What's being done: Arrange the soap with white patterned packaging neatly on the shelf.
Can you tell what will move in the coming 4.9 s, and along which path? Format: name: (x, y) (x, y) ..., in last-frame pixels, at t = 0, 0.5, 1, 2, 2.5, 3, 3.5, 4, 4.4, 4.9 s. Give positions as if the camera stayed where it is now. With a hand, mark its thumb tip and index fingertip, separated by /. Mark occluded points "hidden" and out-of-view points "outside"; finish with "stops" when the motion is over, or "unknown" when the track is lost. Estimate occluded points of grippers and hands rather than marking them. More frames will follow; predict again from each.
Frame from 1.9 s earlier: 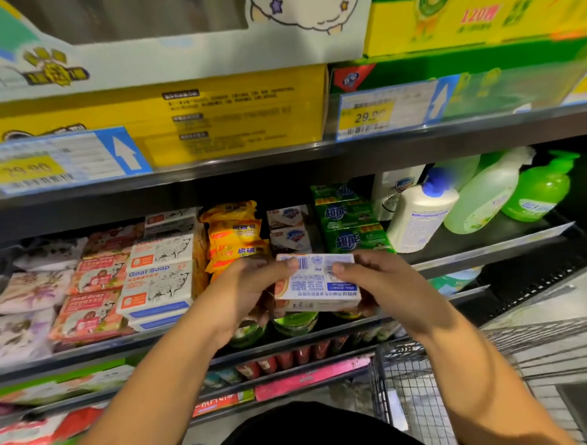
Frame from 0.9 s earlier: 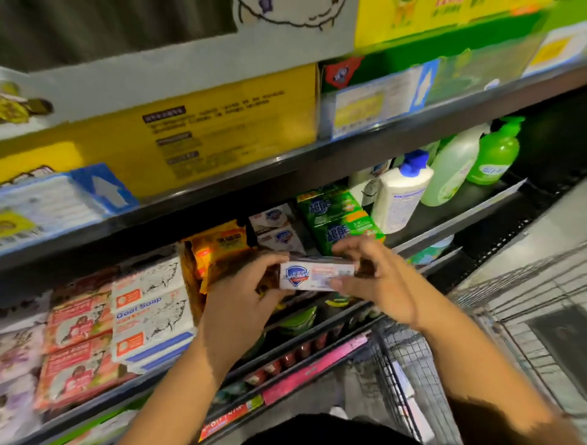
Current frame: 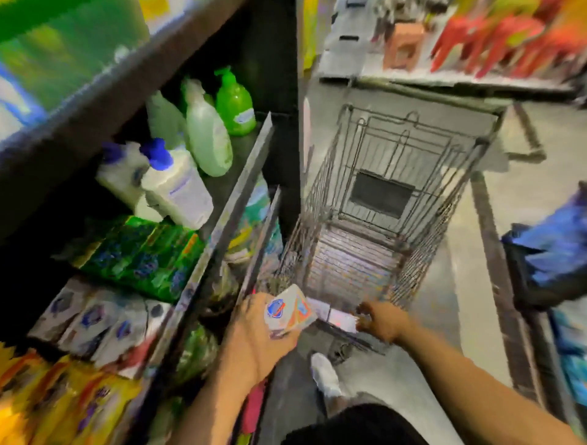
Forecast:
white and orange Safeguard soap box: (290, 310) (333, 282) (330, 291) (324, 292) stops
left hand: (298, 335)/(279, 310) (336, 297)/(322, 282) (327, 301)/(323, 285) (319, 309)/(316, 308) (298, 316)/(292, 308) (107, 358)/(97, 334) (126, 374)/(61, 366) (116, 373)/(60, 367) (113, 368)/(69, 353) (115, 365)/(75, 349)
right hand: (356, 326)/(357, 313) (344, 327)/(354, 333) (343, 326)/(357, 340) (345, 322)/(364, 338) (323, 288)/(325, 285) (143, 307)/(152, 300) (121, 352)/(109, 325) (98, 350)/(73, 314) (90, 336)/(13, 310) (87, 321)/(26, 299)

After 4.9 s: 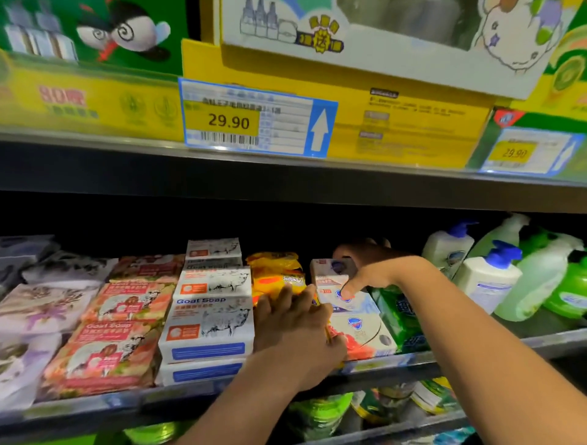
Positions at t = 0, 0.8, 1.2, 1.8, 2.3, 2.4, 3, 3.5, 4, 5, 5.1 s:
white, orange and brown Safeguard soap box: (332, 269) (375, 288) (406, 373) (423, 348) (428, 352) (416, 324) (417, 314) (414, 322) (453, 356) (445, 313) (438, 310)
left hand: (342, 334)/(330, 299) (358, 326)/(314, 272) (372, 405)/(391, 342) (407, 327)/(388, 276) (401, 370)/(415, 309) (415, 328)/(388, 298) (390, 354)/(396, 285) (482, 332)/(440, 292) (424, 404)/(418, 349) (408, 335)/(415, 295) (395, 334)/(416, 292)
right hand: (340, 295)/(330, 253) (380, 280)/(383, 263) (416, 349)/(409, 349) (450, 355)/(434, 322) (470, 317)/(430, 353) (479, 300)/(434, 360) (471, 305)/(430, 295) (393, 400)/(399, 349) (466, 374)/(455, 320) (482, 321)/(454, 292) (483, 310)/(433, 301)

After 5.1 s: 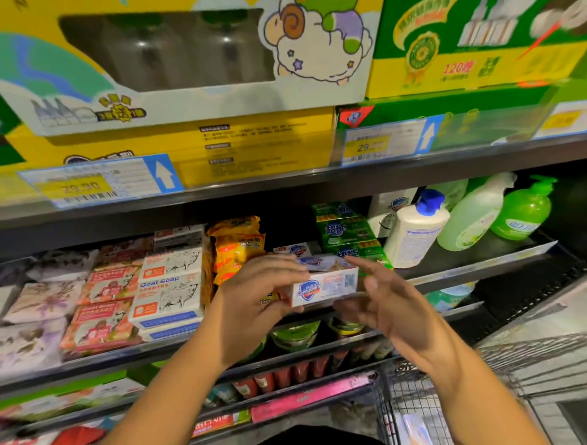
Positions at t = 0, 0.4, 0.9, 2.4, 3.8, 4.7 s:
white, orange and brown Safeguard soap box: (322, 280) (307, 282) (178, 271) (12, 317) outside outside
left hand: (294, 299)/(308, 267) (308, 346)/(310, 280) (162, 299)/(155, 265) outside (225, 278)/(217, 242) (223, 276)/(216, 243)
right hand: (359, 275)/(344, 261) (331, 273)/(329, 266) (201, 283)/(215, 295) outside/(23, 308) (294, 288)/(287, 242) (286, 261)/(283, 238)

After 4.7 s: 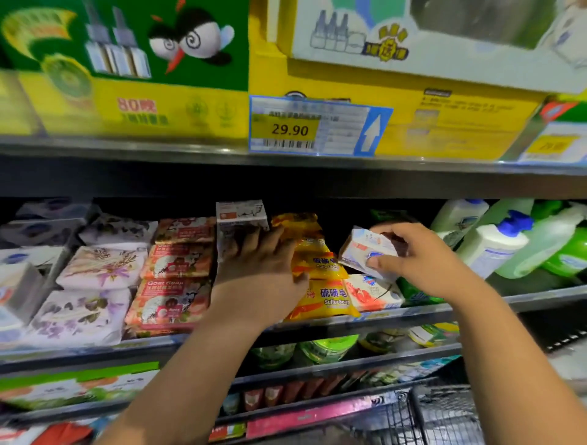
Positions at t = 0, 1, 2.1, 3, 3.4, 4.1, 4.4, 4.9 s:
white and blue Safeguard soap box: (371, 253) (232, 317) (217, 322) (203, 300) (171, 317) (190, 312) (206, 330) (172, 314)
left hand: (310, 268)/(298, 232) (216, 328)/(213, 269) (197, 358)/(194, 248) (185, 322)/(184, 260) (181, 355)/(179, 283) (186, 349)/(179, 275) (197, 290)/(201, 292) (157, 332)/(169, 261)
right hand: (368, 262)/(366, 238) (250, 335)/(254, 299) (262, 288)/(250, 290) (208, 358)/(229, 278) (182, 369)/(203, 318) (221, 342)/(251, 285) (237, 312)/(244, 320) (210, 296)/(220, 278)

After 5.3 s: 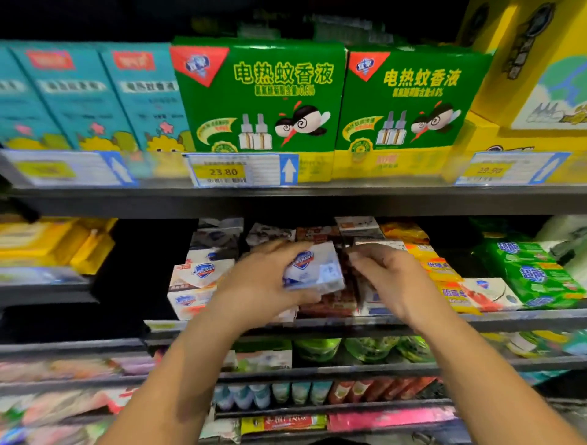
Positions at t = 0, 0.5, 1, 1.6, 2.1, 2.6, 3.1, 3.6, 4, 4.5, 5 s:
white and blue Safeguard soap box: (314, 269) (216, 236) (208, 250) stops
white and red pomegranate soap box: (491, 294) (491, 294) (491, 294) (491, 294) (491, 295) (498, 296) (553, 280) (464, 286) (409, 308) (360, 317) (375, 308)
left hand: (323, 290)/(315, 235) (218, 252)/(220, 219) (224, 259)/(228, 238) (398, 266)/(394, 247) (490, 296)/(474, 270) (487, 295)/(473, 264) (527, 311)/(524, 245) (444, 265)/(435, 273) (385, 348)/(387, 258) (343, 294)/(341, 292) (349, 314)/(348, 273)
right hand: (349, 258)/(342, 258) (349, 263)/(359, 239) (352, 262)/(360, 239) (450, 276)/(443, 267) (497, 297)/(484, 275) (498, 298)/(492, 281) (548, 261)/(552, 261) (499, 333)/(465, 278) (428, 297)/(419, 296) (390, 328)/(379, 281) (412, 289)/(387, 290)

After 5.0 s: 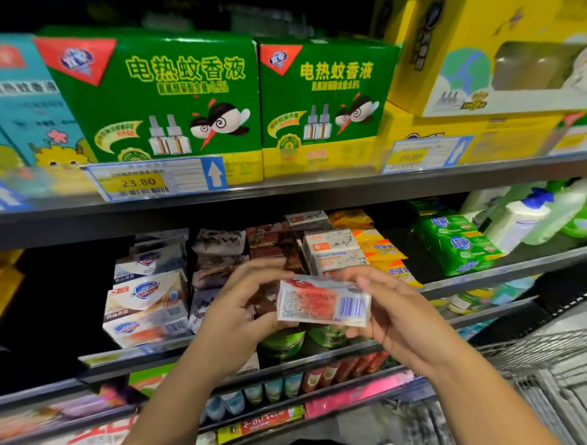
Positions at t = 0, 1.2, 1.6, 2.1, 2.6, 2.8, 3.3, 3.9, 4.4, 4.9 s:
white and red pomegranate soap box: (324, 302) (336, 304) (325, 326) (386, 305) (454, 258) (443, 258) (430, 265) (423, 269) stops
left hand: (301, 311)/(296, 270) (322, 319)/(316, 282) (303, 292)/(308, 312) (344, 303)/(360, 287) (398, 271)/(379, 243) (438, 269)/(413, 243) (409, 270)/(393, 246) (413, 268)/(398, 242) (369, 253)/(345, 243) (184, 308)/(170, 290)
right hand: (356, 277)/(335, 282) (363, 334)/(366, 282) (344, 301)/(337, 326) (421, 349)/(412, 307) (457, 270)/(462, 236) (443, 274)/(441, 237) (440, 272)/(425, 249) (434, 278)/(419, 256) (411, 253)/(402, 244) (231, 274)/(214, 245)

